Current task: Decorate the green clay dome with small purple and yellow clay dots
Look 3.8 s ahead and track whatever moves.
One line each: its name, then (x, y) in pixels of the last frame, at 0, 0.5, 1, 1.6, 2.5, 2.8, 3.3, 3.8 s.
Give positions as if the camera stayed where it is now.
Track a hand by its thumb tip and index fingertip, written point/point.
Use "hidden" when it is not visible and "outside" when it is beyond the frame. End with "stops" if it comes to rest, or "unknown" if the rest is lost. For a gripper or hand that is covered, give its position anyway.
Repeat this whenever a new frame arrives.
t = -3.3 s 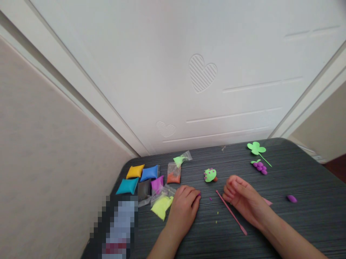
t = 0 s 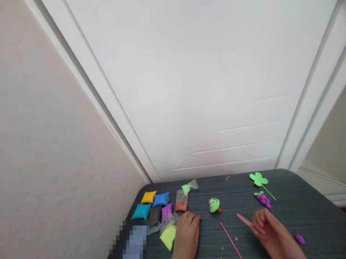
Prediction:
tiny purple clay bit: hidden hidden hidden (216, 188) (202, 181) (204, 185) (201, 182) (199, 180)

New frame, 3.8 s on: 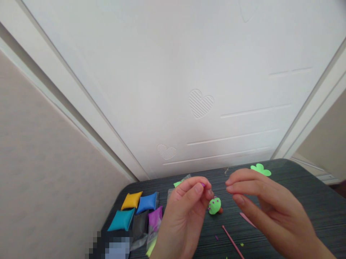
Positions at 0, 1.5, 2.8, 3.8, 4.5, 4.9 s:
tiny purple clay bit: (203, 186) hidden (204, 192) hidden (234, 199) hidden
left hand: (200, 183)/(208, 185) (200, 190)/(197, 179) (202, 189)/(197, 172) (217, 196)/(213, 174) (207, 242)/(206, 174) (213, 245)/(207, 176)
right hand: (236, 200)/(229, 195) (237, 198)/(230, 193) (236, 200)/(229, 193) (229, 205)/(223, 202) (237, 201)/(234, 191) (228, 204)/(216, 190)

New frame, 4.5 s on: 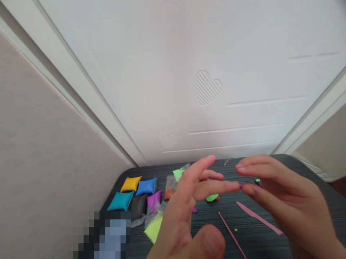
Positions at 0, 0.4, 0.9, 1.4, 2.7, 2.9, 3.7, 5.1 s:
tiny purple clay bit: (241, 186) hidden hidden hidden (238, 189) (239, 195) (229, 189) (245, 191)
left hand: (214, 228)/(211, 159) (220, 232)/(213, 162) (225, 239)/(224, 166) (203, 240)/(211, 170) (235, 209)/(233, 170) (223, 203)/(226, 167) (233, 200)/(225, 167) (239, 194)/(243, 180)
right hand: (241, 189)/(239, 179) (230, 192)/(220, 177) (230, 195)/(231, 188) (239, 198)/(232, 185) (230, 193)/(232, 188) (235, 199)/(226, 189) (235, 195)/(234, 193) (245, 202)/(244, 192)

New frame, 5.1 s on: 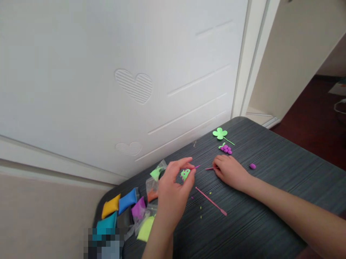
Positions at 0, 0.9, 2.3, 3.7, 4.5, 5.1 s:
tiny purple clay bit: (197, 167) (215, 158) hidden hidden hidden (165, 145)
left hand: (194, 171)/(193, 159) (205, 167)/(207, 148) (156, 148)/(161, 141) (150, 149)/(154, 144) (159, 152)/(162, 138) (143, 158)/(148, 142)
right hand: (214, 170)/(212, 162) (222, 160)/(211, 154) (192, 127)/(189, 123) (197, 127)/(190, 127) (171, 148)/(171, 145) (173, 150)/(161, 145)

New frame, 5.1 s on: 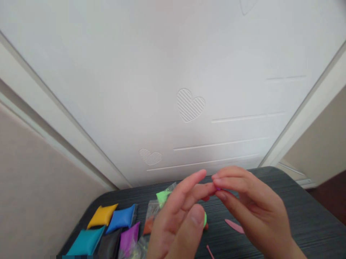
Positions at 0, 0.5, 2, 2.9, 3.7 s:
left hand: (196, 202)/(197, 175) (198, 194)/(202, 175) (135, 177)/(158, 159) (135, 177)/(154, 161) (142, 178)/(164, 158)
right hand: (217, 195)/(213, 187) (222, 196)/(222, 192) (211, 220)/(197, 218) unknown

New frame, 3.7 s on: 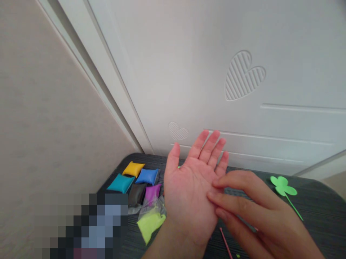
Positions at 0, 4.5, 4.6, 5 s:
left hand: (181, 144)/(206, 130) (172, 145)/(193, 131) (174, 145)/(195, 131) (174, 146)/(198, 131)

